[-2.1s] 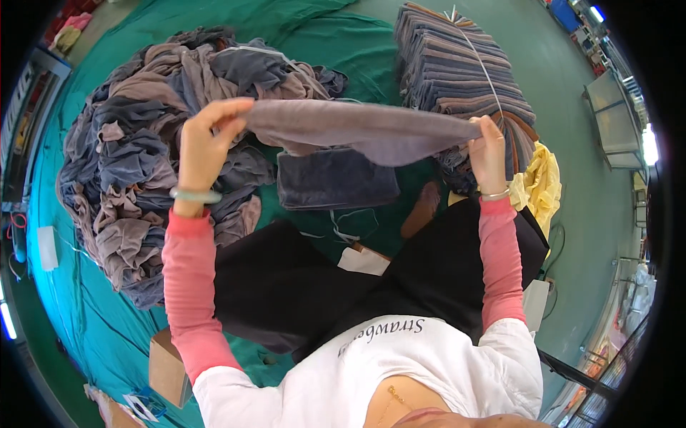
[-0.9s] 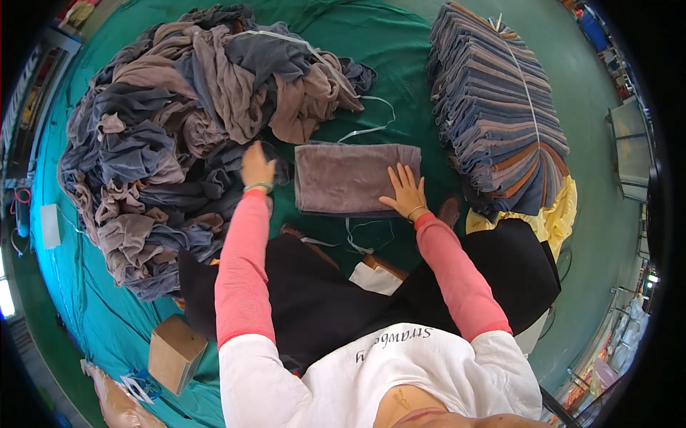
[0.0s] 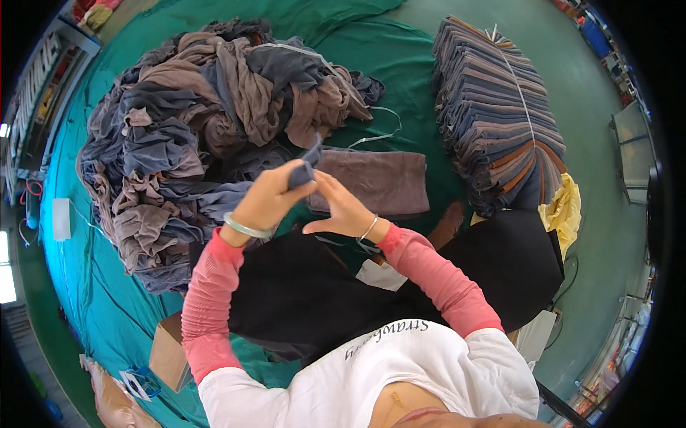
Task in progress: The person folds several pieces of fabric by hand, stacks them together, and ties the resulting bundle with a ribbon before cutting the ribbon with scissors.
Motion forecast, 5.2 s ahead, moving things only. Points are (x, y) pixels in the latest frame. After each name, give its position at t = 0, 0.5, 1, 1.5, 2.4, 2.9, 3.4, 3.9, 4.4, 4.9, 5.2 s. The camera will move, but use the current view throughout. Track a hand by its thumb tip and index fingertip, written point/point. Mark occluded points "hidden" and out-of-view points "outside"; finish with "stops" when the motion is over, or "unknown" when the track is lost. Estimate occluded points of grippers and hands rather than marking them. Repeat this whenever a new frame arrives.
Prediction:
blue-gray fabric piece: (300, 171) (362, 168) (316, 215) (208, 172) (379, 190) (392, 164) (371, 198) (357, 183) stops
blue-gray fabric piece: hidden hidden hidden hidden hidden (282, 169) (282, 169) (282, 169) (267, 171) (324, 186) (359, 212)
left hand: (312, 187)/(306, 178) (311, 225)/(320, 218) (217, 200)/(245, 163) (126, 193)/(135, 164) (269, 166)/(280, 163) (292, 115)/(293, 106) (287, 231)/(292, 226) (281, 184)/(266, 163) (248, 146)/(253, 148) (203, 177)/(242, 157) (242, 165)/(274, 145)
right hand: (309, 226)/(311, 177) (392, 129)/(377, 126) (374, 203)/(368, 205) (278, 210)/(273, 185) (485, 179)/(478, 169) (505, 142)/(502, 130) (461, 219)/(457, 219) (397, 206)/(399, 181) (390, 206)/(389, 190) (363, 174)/(343, 156) (429, 160)/(391, 163)

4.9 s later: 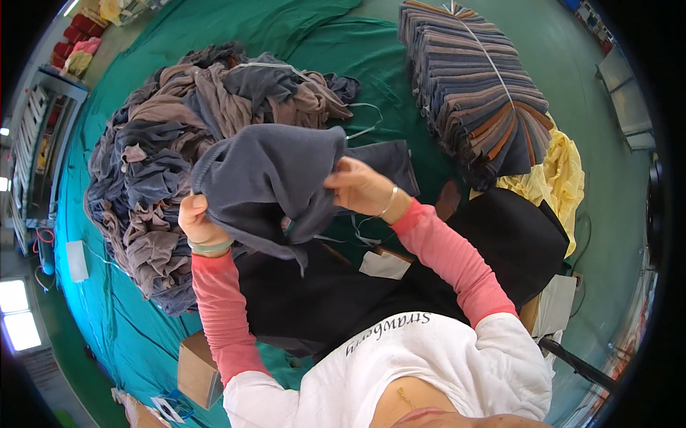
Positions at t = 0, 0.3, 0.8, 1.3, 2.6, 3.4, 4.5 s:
blue-gray fabric piece: (273, 180) (314, 199) (361, 184) (364, 166) (333, 176) stops
left hand: (188, 195)/(217, 172) (216, 178)/(243, 156) (245, 171)/(243, 193) (256, 130)/(260, 117) (197, 175)/(173, 147) (200, 189)/(198, 180) (203, 178)/(205, 159)
right hand: (333, 167)/(314, 155) (396, 141)/(358, 152) (484, 172)/(467, 166) (486, 110)/(476, 96) (389, 203)/(387, 172) (392, 203)/(390, 172) (333, 190)/(320, 144)

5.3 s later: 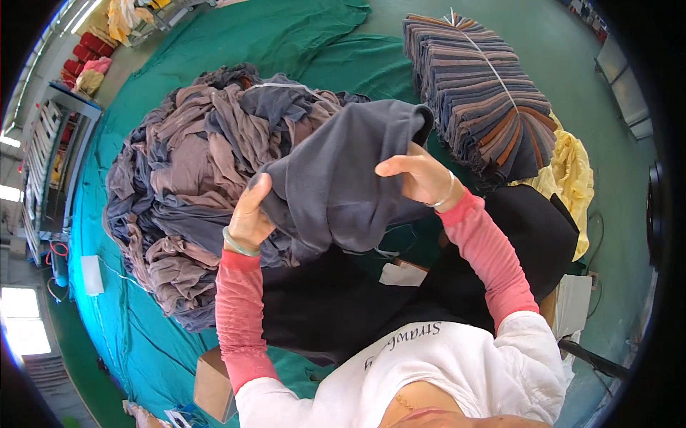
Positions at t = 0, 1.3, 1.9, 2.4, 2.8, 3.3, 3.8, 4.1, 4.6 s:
blue-gray fabric piece: (338, 177) (346, 182) (371, 180) (384, 161) (378, 159) (372, 194) (363, 195) stops
blue-gray fabric piece: hidden hidden (283, 233) (283, 233) (283, 233) (283, 233) (283, 233) (257, 221) (291, 210)
left hand: (243, 164)/(294, 160) (313, 169)/(330, 158) (260, 168)/(282, 165) (288, 138)/(290, 143) (284, 194)/(286, 188) (312, 194)/(307, 189) (263, 225)/(245, 213) (253, 209)/(252, 209) (270, 204)/(279, 197)
right hand: (387, 164)/(362, 138) (388, 160)/(384, 166) (486, 154)/(469, 154) (492, 115)/(485, 104) (494, 145)/(491, 145) (435, 171)/(433, 161) (396, 213)/(393, 186) (396, 214)/(392, 187) (328, 179)/(322, 141)

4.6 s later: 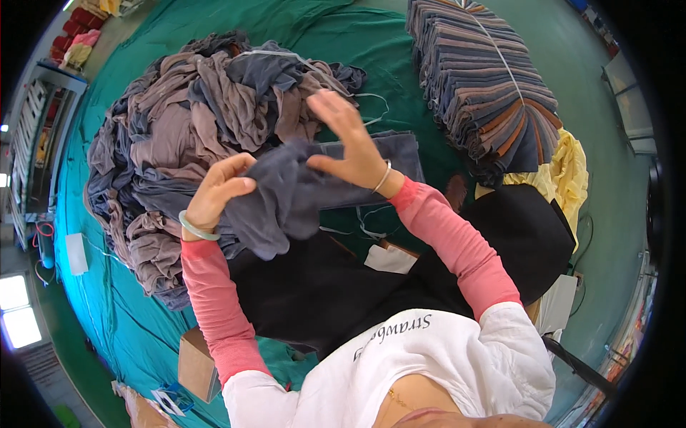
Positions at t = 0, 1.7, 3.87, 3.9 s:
blue-gray fabric piece: (273, 198) (290, 148) (363, 171) (360, 169)
left hand: (252, 181)/(262, 173) (196, 131)/(237, 118) (298, 177)/(299, 165) (303, 174)/(300, 156)
right hand: (317, 154)/(313, 113) (414, 106)/(389, 100) (430, 153)/(432, 150) (420, 153)/(426, 142)

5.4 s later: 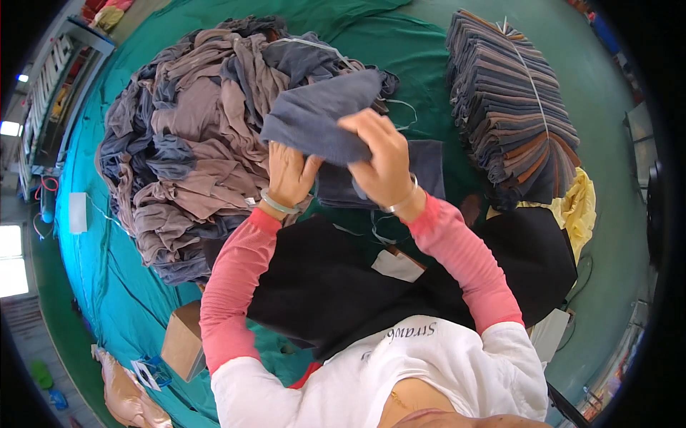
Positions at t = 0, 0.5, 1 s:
blue-gray fabric piece: (319, 116) (322, 167) (386, 195)
left hand: (313, 152)/(308, 130) (299, 163)/(324, 145) (316, 174)/(319, 153)
right hand: (348, 162)/(341, 137) (385, 188)/(373, 160) (509, 168)/(494, 155)

